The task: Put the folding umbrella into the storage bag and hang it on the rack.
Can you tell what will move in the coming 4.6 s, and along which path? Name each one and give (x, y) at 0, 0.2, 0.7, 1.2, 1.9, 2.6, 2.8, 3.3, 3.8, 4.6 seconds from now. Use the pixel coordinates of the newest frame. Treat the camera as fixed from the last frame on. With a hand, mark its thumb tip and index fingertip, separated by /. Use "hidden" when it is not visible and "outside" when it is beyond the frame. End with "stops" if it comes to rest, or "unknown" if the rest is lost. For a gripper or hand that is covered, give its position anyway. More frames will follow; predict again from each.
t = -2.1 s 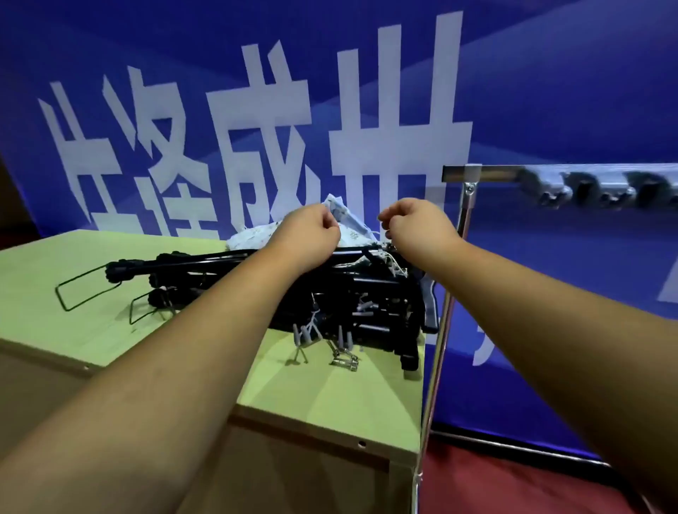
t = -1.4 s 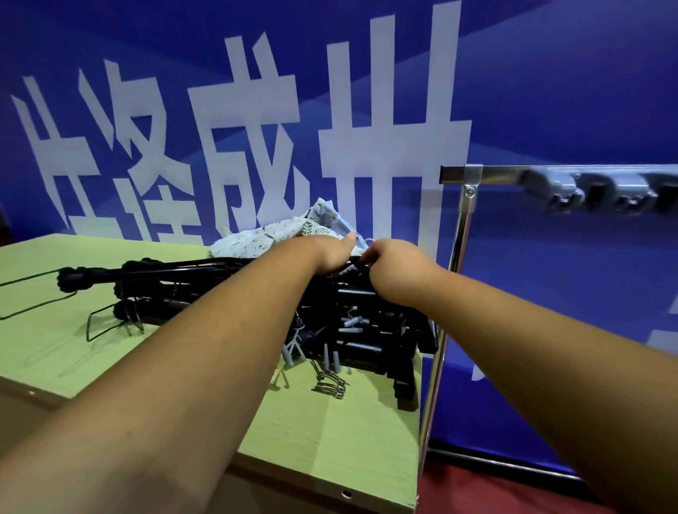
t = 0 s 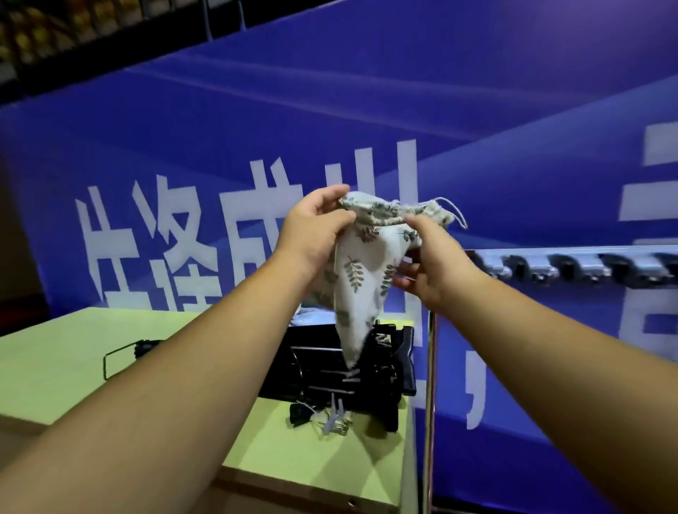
white leaf-print drawstring bag: (366, 270) (410, 297) (548, 492) outside outside outside outside outside outside outside
left hand: (350, 219)/(350, 195) (394, 188)/(374, 219) (529, 310)/(457, 338) outside/(481, 513) (311, 475)/(310, 510) (304, 484)/(295, 491) (309, 468)/(311, 476) (318, 477)/(314, 483) outside outside
right hand: (398, 217)/(391, 223) (432, 207)/(422, 210) (537, 306)/(510, 305) outside (422, 492)/outside (347, 466)/(340, 442) (341, 464)/(338, 441) (352, 445)/(346, 455) outside outside

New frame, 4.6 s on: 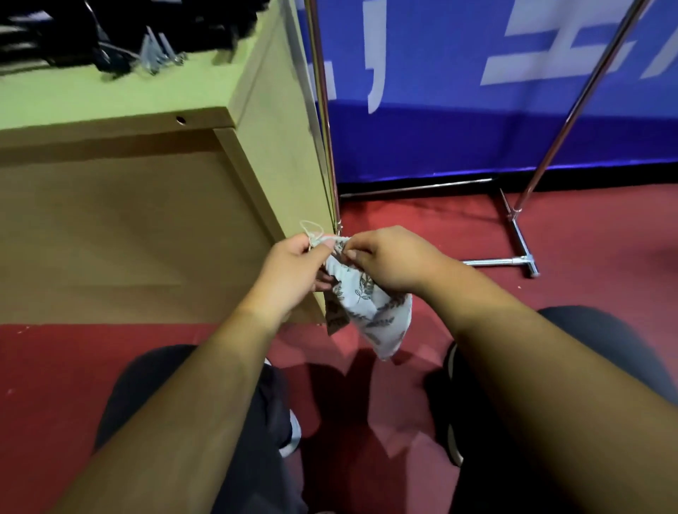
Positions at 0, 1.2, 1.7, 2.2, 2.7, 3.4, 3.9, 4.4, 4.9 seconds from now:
left hand: (331, 242)/(332, 252) (314, 254)/(321, 254) (155, 89)/(179, 85) outside outside outside outside unknown
right hand: (351, 249)/(348, 257) (354, 238)/(339, 242) (229, 54)/(203, 64) outside outside outside outside outside outside

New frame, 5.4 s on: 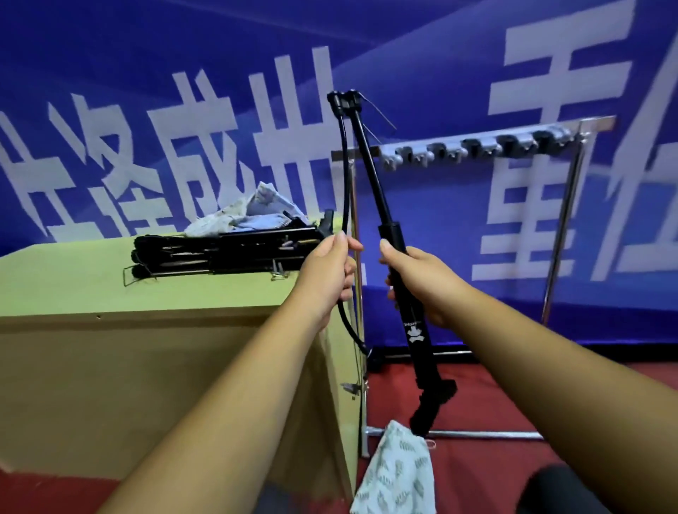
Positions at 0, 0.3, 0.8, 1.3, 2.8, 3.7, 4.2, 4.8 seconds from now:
black umbrella-like hand pump with hose: (400, 276) (413, 325) (415, 349) (417, 345) (425, 355) (433, 342) (425, 340) (428, 358)
left hand: (340, 234)/(358, 250) (379, 293)/(389, 314) (399, 353)/(395, 373) (401, 362)/(406, 378) (408, 402)/(417, 401) (402, 404)/(394, 394) (409, 416)/(410, 409) (417, 433)/(412, 424)
right hand: (379, 242)/(380, 265) (404, 289)/(400, 319) (408, 317)/(402, 346) (417, 305)/(400, 329) (424, 312)/(420, 325) (420, 337)/(425, 336) (410, 340)/(415, 338) (413, 361)/(415, 365)

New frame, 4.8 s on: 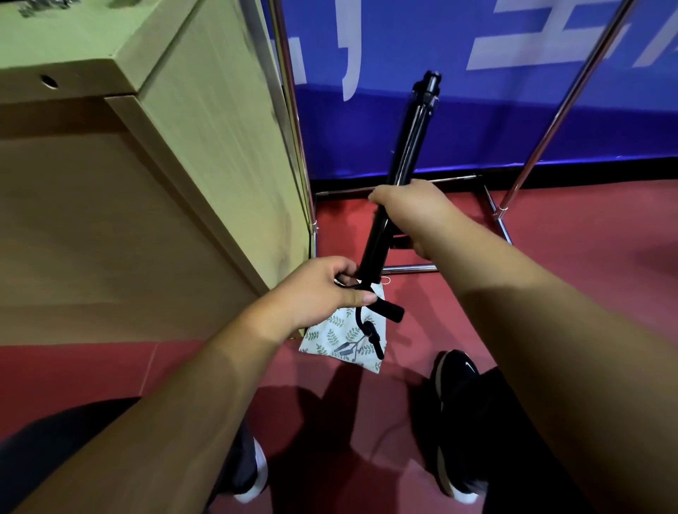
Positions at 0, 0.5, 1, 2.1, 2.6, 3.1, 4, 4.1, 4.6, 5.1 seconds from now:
white leaf-print drawstring bag: (342, 334) (342, 334) (342, 334) (351, 320) (354, 289) (343, 245) (327, 261) (327, 261) (331, 270) (335, 257)
black umbrella-like hand pump with hose: (396, 191) (411, 226) (437, 279) (443, 302) (446, 254) (429, 276) (396, 283) (401, 283) (410, 286) (415, 289)
left hand: (372, 298)/(365, 285) (364, 313)/(357, 301) (384, 296)/(372, 279) (347, 289)/(346, 280) (354, 229)/(348, 245) (303, 230)/(331, 204) (304, 218)/(316, 202) (294, 216)/(308, 200) (286, 206)/(274, 183) (299, 207)/(307, 191)
right hand: (372, 197)/(374, 202) (384, 274)/(370, 248) (409, 301)/(406, 300) (422, 303)/(421, 304) (413, 252)/(415, 249) (389, 226)/(388, 217) (351, 226)/(356, 226) (358, 224)/(361, 227) (367, 229)/(368, 233) (370, 244)/(374, 247)

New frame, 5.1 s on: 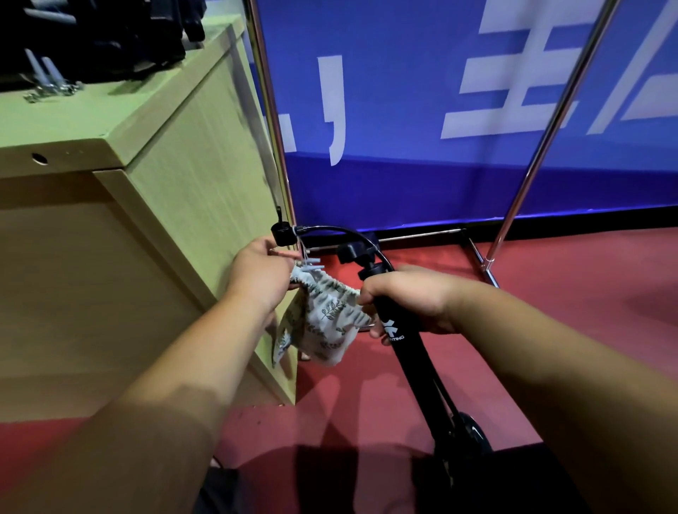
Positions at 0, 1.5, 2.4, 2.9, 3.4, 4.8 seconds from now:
white leaf-print drawstring bag: (323, 318) (328, 315) (324, 317) (319, 315) (325, 337) (308, 330)
black umbrella-like hand pump with hose: (408, 350) (433, 339) (442, 326) (443, 326) (420, 327) (359, 328)
left hand: (287, 266)/(295, 250) (309, 262)/(313, 254) (304, 259)/(307, 256) (313, 252)/(312, 253) (337, 267)/(331, 278) (334, 298)/(352, 298)
right hand: (358, 303)/(363, 305) (378, 306)/(378, 304) (406, 323)/(394, 313) (407, 333)/(401, 325) (359, 299)/(376, 319) (344, 317)/(334, 324)

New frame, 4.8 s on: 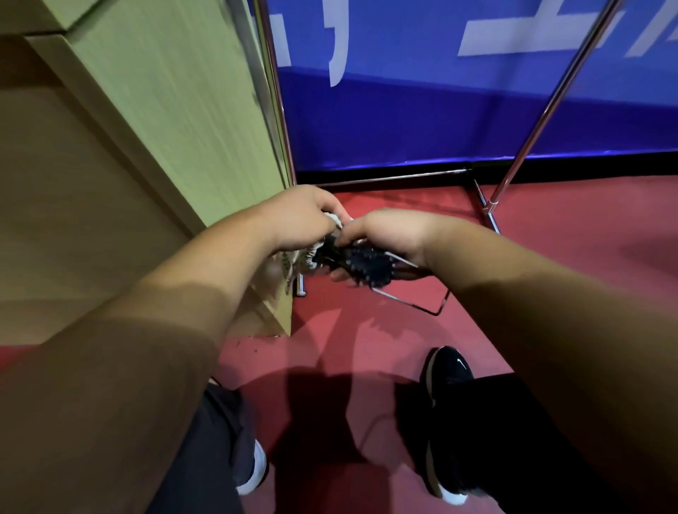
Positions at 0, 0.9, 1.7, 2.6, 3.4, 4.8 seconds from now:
white leaf-print drawstring bag: (302, 260) (342, 281) (324, 302) (318, 287) (341, 281) (330, 247)
black umbrella-like hand pump with hose: (355, 260) (316, 199) (318, 217) (308, 220) (311, 249) (332, 216)
left hand: (330, 228)/(349, 228) (334, 217)/(335, 198) (335, 233)/(318, 211) (327, 227)/(300, 207) (291, 184)/(276, 204) (303, 108)/(314, 166)
right hand: (340, 247)/(330, 255) (356, 239)/(357, 240) (360, 271)/(355, 263) (357, 257)/(384, 260) (367, 221)/(383, 230) (360, 181)/(353, 168)

